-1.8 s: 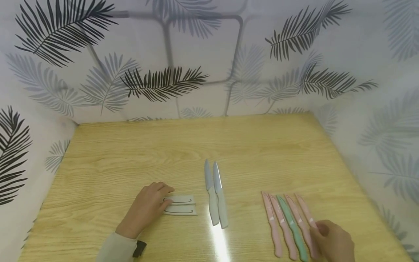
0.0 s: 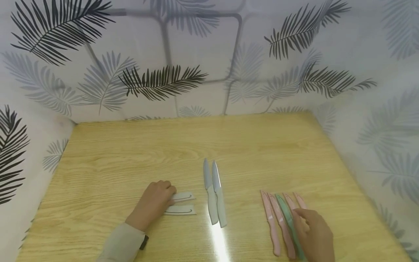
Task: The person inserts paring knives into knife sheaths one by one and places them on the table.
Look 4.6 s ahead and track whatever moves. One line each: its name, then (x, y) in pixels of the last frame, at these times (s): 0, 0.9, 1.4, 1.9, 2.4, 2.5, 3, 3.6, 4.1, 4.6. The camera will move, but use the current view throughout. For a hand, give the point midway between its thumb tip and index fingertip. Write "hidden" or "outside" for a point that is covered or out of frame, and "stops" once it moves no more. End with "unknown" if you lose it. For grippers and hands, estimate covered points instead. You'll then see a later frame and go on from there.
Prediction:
white-handled paring knife: (210, 191) (210, 191) (210, 191) (210, 191) (210, 191) (210, 191) (209, 191) (206, 191) (208, 189) (220, 191)
white knife sheath: (178, 197) (178, 196) (175, 193) (173, 191) (172, 195) (172, 195) (171, 196) (170, 197) (167, 199) (167, 193)
left hand: (178, 193) (177, 192) (177, 189) (173, 189) (171, 192) (170, 192) (170, 193) (170, 193) (167, 187) (166, 183)
right hand: (288, 205) (281, 208) (266, 204) (225, 194) (214, 193) (213, 193) (210, 193) (211, 196) (212, 194) (223, 192)

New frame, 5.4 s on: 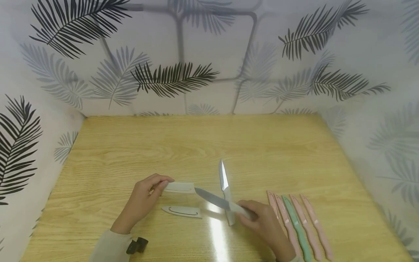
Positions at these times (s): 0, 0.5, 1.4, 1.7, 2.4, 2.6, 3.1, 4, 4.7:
white-handled paring knife: (230, 207) (230, 207) (222, 208) (219, 208) (213, 206) (212, 206) (211, 207) (215, 207) (300, 208)
white knife sheath: (177, 188) (177, 189) (184, 198) (186, 202) (189, 202) (189, 202) (191, 204) (195, 203) (286, 192)
left hand: (174, 178) (174, 179) (186, 194) (188, 196) (190, 197) (190, 197) (191, 198) (194, 197) (185, 193)
right hand: (237, 203) (236, 204) (227, 204) (225, 205) (220, 203) (219, 203) (218, 204) (222, 201) (298, 207)

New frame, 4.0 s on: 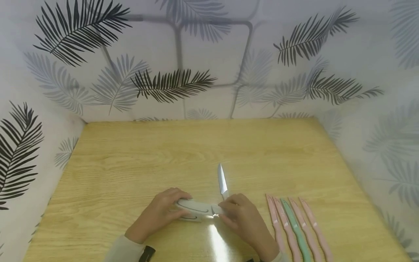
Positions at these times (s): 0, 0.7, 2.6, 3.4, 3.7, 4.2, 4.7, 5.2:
white-handled paring knife: (213, 210) (298, 211) hidden (327, 228) stops
white knife sheath: (194, 207) (284, 194) hidden (317, 209) stops
left hand: (193, 200) (184, 196) (184, 200) (186, 203) (187, 205) (187, 207) stops
right hand: (221, 204) (296, 210) unknown

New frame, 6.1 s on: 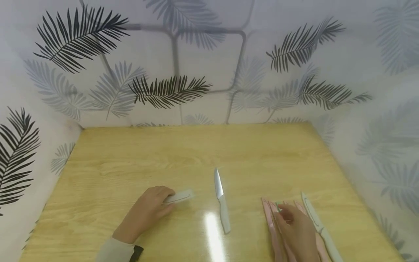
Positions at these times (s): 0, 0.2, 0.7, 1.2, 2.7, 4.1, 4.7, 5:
white-handled paring knife: (221, 200) (221, 200) (221, 200) (222, 200) (227, 199) (227, 212) stops
right hand: (271, 203) (256, 199) (229, 201) (223, 202) (231, 202) (235, 211) stops

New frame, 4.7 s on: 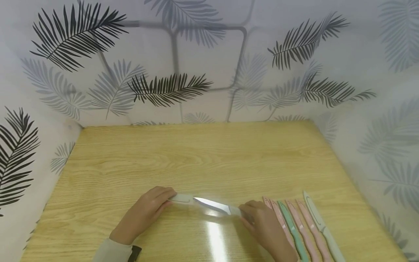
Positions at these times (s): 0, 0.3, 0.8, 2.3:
white-handled paring knife: (231, 210) (230, 212) (220, 211) hidden
right hand: (239, 207) (237, 208) (230, 208) unknown

